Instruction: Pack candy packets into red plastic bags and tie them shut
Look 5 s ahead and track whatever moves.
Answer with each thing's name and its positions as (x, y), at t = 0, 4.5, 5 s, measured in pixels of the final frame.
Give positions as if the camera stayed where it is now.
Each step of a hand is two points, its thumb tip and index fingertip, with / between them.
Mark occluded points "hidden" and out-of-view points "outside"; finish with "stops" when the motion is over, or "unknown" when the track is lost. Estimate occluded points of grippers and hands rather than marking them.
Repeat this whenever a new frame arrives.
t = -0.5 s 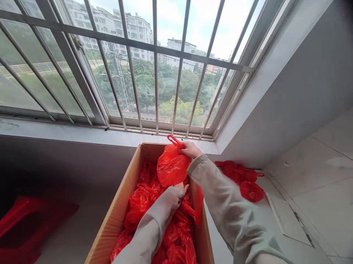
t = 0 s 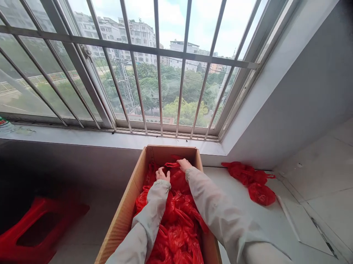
red plastic bag: (261, 194) (312, 251) (293, 242)
left hand: (172, 173)/(168, 170) (261, 227)/(258, 225) unknown
right hand: (176, 166)/(177, 163) (291, 252)/(289, 247) (265, 236)/(266, 237)

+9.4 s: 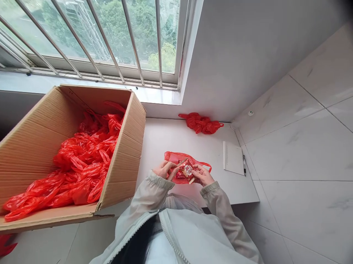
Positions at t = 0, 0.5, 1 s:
red and gold candy packet: (186, 171) (186, 172) (181, 188)
right hand: (190, 170)/(191, 169) (188, 176)/(184, 177) (183, 190)/(182, 190)

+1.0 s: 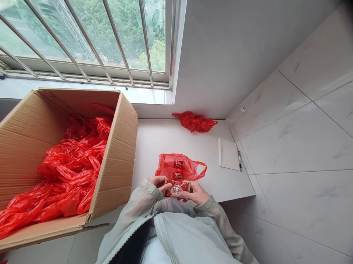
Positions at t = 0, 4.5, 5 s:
red plastic bag: (178, 166) hidden (187, 168)

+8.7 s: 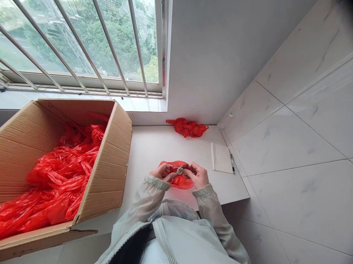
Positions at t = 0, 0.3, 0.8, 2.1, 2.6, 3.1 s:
red plastic bag: (179, 175) (178, 174) (176, 174) (174, 183) (176, 189) (168, 186)
small dark and white candy packet: (180, 171) (189, 175) hidden hidden hidden hidden
left hand: (176, 172)/(174, 170) (164, 172)/(159, 164) (160, 182)/(158, 181) (177, 191)/(176, 169) (172, 174)/(177, 177) (173, 190)/(165, 187)

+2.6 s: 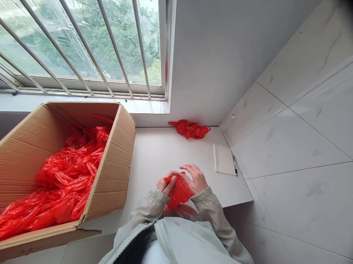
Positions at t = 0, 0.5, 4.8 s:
red plastic bag: (179, 190) (171, 187) hidden
red plastic bag: (184, 128) (184, 128) (168, 144)
left hand: (174, 175)/(179, 178) (176, 191)/(168, 187) (157, 170)/(163, 166)
right hand: (181, 174)/(178, 172) (179, 189)/(179, 192) (167, 149)/(170, 153)

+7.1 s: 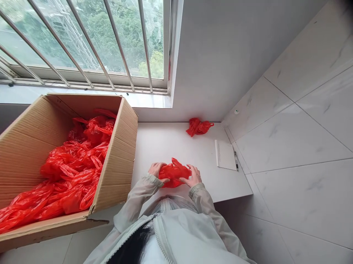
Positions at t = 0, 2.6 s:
left hand: (165, 178)/(165, 169) (157, 183)/(160, 181)

